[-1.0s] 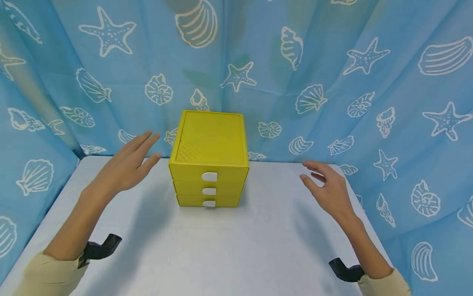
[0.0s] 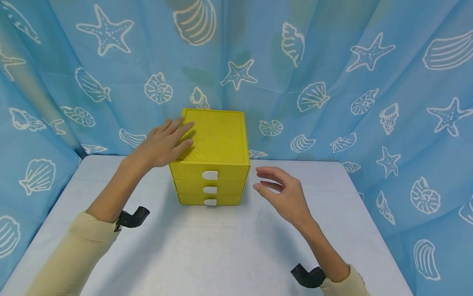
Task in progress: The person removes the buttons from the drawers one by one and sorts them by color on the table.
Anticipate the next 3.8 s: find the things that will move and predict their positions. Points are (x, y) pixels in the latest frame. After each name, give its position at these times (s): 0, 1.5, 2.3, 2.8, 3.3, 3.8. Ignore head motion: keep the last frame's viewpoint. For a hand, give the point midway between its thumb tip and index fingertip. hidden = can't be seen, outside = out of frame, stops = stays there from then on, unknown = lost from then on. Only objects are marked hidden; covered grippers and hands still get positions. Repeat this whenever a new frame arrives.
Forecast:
yellow drawer with white handle: (210, 173) (209, 174) (208, 181) (206, 195) (205, 211) (205, 218)
right hand: (258, 177) (218, 175) (219, 182) (217, 198) (218, 215) (218, 223)

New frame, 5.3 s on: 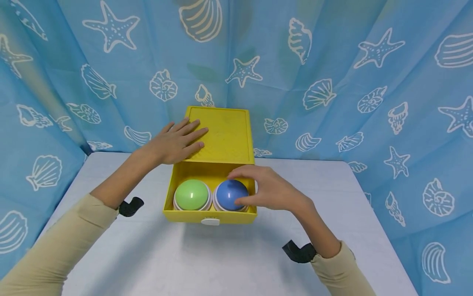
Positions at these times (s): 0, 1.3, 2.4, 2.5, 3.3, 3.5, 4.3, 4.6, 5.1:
blue dome button: (231, 196) (241, 183) (285, 170) (285, 170) (283, 173) stops
right hand: (235, 191) (245, 179) (285, 166) (285, 167) (282, 170) (282, 169) (282, 166) (281, 161) (271, 164)

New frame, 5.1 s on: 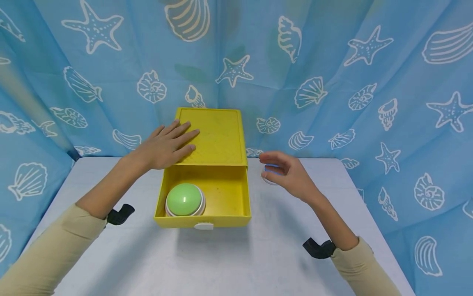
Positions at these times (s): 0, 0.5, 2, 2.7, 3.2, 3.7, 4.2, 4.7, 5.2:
green dome button: (185, 201) (185, 201) (190, 198) (224, 180) (268, 173) (277, 184) (279, 195) stops
right hand: (264, 165) (231, 184) (195, 195) (229, 175) (271, 170) (279, 181) (281, 189) stops

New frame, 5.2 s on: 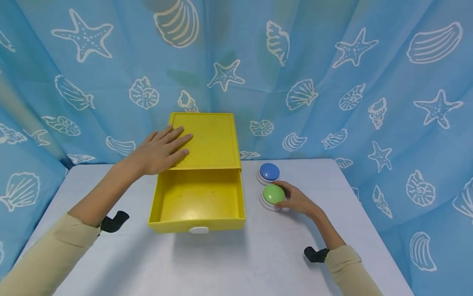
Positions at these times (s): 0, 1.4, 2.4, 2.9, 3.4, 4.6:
yellow drawer with white handle: (198, 224) (198, 224) (198, 224) (199, 204) (200, 181) (200, 177)
right hand: (275, 192) (247, 219) (211, 229) (211, 207) (209, 183) (210, 194)

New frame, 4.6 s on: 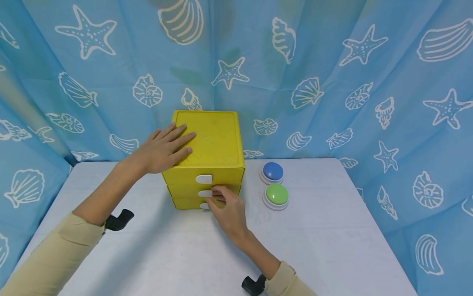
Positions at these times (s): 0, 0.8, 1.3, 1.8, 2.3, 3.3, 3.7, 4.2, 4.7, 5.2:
yellow drawer with white handle: (205, 192) (204, 201) (204, 221) (203, 243) (203, 248) stops
pink dome button: hidden (222, 219) (222, 219) (222, 219) (222, 219) (222, 219) (222, 221) (222, 219) (228, 210) (257, 202)
right hand: (213, 194) (214, 202) (215, 223) (214, 244) (215, 252) (227, 216) (222, 216) (223, 217) (229, 206) (257, 199)

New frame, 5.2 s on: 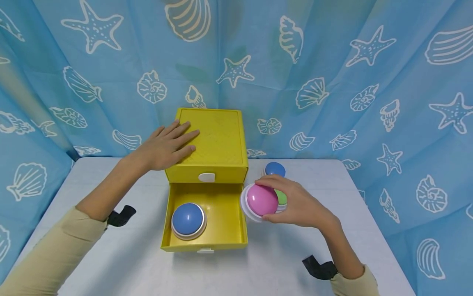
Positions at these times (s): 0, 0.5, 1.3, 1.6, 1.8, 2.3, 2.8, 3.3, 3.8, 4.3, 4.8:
pink dome button: (260, 202) (281, 213) (282, 225) stops
blue dome button: (188, 220) (188, 220) (188, 220) (188, 220) (188, 220) (188, 220) (188, 220) (188, 220) (188, 220) (189, 218) (210, 210)
right hand: (260, 199) (280, 209) (281, 219) (282, 219) (281, 217) (267, 206) (234, 204) (206, 211) (196, 216) (194, 214) (215, 204)

